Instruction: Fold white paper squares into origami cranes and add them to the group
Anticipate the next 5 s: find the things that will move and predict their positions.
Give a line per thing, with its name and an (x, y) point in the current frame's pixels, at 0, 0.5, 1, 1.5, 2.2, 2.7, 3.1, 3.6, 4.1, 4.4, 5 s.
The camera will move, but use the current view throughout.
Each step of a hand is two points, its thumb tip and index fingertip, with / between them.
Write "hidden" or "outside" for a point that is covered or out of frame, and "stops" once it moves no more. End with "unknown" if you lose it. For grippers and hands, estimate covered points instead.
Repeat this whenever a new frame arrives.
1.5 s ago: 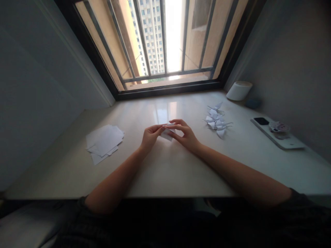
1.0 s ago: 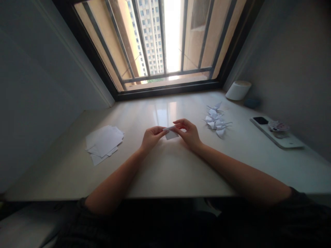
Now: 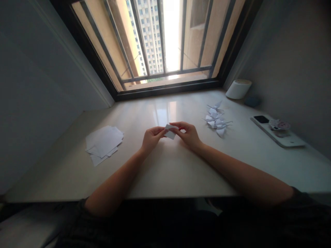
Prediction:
right hand: (172, 129)/(170, 125) (172, 129)/(168, 123) (171, 130)/(168, 124) (171, 130)/(167, 125) (170, 130)/(169, 125) (171, 130)/(173, 133) (172, 128)/(172, 132) (173, 127)/(172, 132) (172, 127)/(173, 129) (172, 128)/(173, 131) (176, 124)/(176, 127)

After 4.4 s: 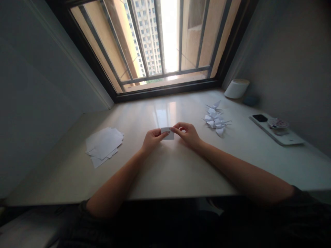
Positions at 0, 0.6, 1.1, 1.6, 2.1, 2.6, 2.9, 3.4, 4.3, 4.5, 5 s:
folded white paper square: (168, 134) (171, 130) (171, 131) (168, 131) (166, 129) (167, 128) (166, 128) (163, 127) (167, 125) stops
left hand: (170, 133)/(170, 133) (168, 132)/(167, 136) (172, 137)/(170, 140) (171, 136)/(170, 137) (169, 131)/(168, 133) (167, 132)/(166, 135) (167, 131)/(167, 133) (165, 129)/(165, 130) (166, 129)/(165, 134) stops
right hand: (171, 128)/(173, 131) (175, 124)/(176, 128) (175, 125)/(174, 128) (171, 128)/(173, 131) (170, 130)/(170, 129) (168, 134)/(170, 136) (171, 131)/(170, 134) (172, 128)/(169, 134) (167, 134)/(169, 137) stops

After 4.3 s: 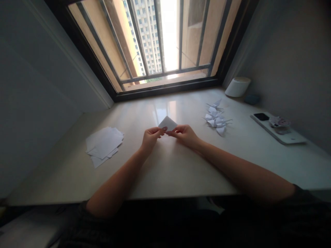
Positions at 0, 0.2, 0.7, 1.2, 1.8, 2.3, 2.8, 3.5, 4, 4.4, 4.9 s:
left hand: (167, 129)/(166, 133) (167, 128)/(165, 134) (165, 128)/(164, 133) (162, 126)/(163, 132) (161, 124)/(162, 131) (164, 128)/(165, 132) (168, 130)/(170, 133) (167, 130)/(167, 133) (166, 128)/(167, 130) (166, 129)/(167, 129) (168, 131)/(169, 132)
right hand: (168, 133)/(169, 136) (167, 133)/(169, 136) (168, 134)/(170, 136) (168, 134)/(170, 137) (167, 134)/(169, 137) (171, 128)/(173, 133) (174, 125)/(175, 129) (176, 123)/(175, 126) (171, 130)/(171, 124) (170, 132)/(168, 128) (170, 132)/(172, 133)

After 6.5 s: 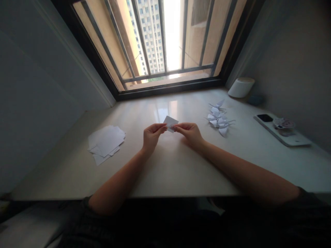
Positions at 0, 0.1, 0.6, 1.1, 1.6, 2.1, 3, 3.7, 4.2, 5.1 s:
left hand: (167, 127)/(166, 124) (168, 128)/(166, 125) (168, 128)/(166, 123) (168, 127)/(166, 123) (168, 127)/(166, 123) (168, 128)/(166, 124) (168, 126)/(169, 126) (171, 128)/(170, 132) stops
right hand: (173, 128)/(173, 127) (173, 128)/(173, 127) (174, 126)/(174, 127) (174, 127)/(174, 126) (174, 126)/(175, 126) (174, 126)/(176, 124) (175, 126)/(176, 124) (173, 129)/(178, 124) stops

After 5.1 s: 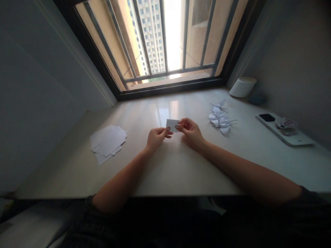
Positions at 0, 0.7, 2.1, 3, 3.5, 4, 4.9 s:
left hand: (172, 127)/(173, 132) (170, 126)/(172, 131) (168, 127)/(165, 122) (174, 131)/(172, 122) (172, 129)/(171, 123) (173, 131)/(172, 123) (170, 128)/(169, 127)
right hand: (176, 126)/(181, 124) (176, 128)/(182, 124) (176, 127)/(175, 124) (174, 129)/(173, 122) (175, 129)/(173, 123) (175, 127)/(173, 124) (175, 130)/(175, 128)

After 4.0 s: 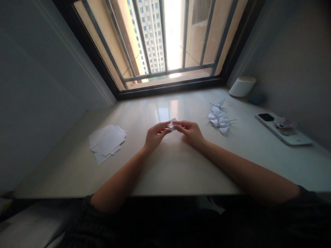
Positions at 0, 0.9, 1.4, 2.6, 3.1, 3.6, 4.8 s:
left hand: (172, 130)/(171, 122) (169, 127)/(168, 127) (167, 126)/(166, 124) (163, 123)/(162, 123) (169, 127)/(165, 129) (169, 127)/(164, 130) (171, 129)/(164, 129)

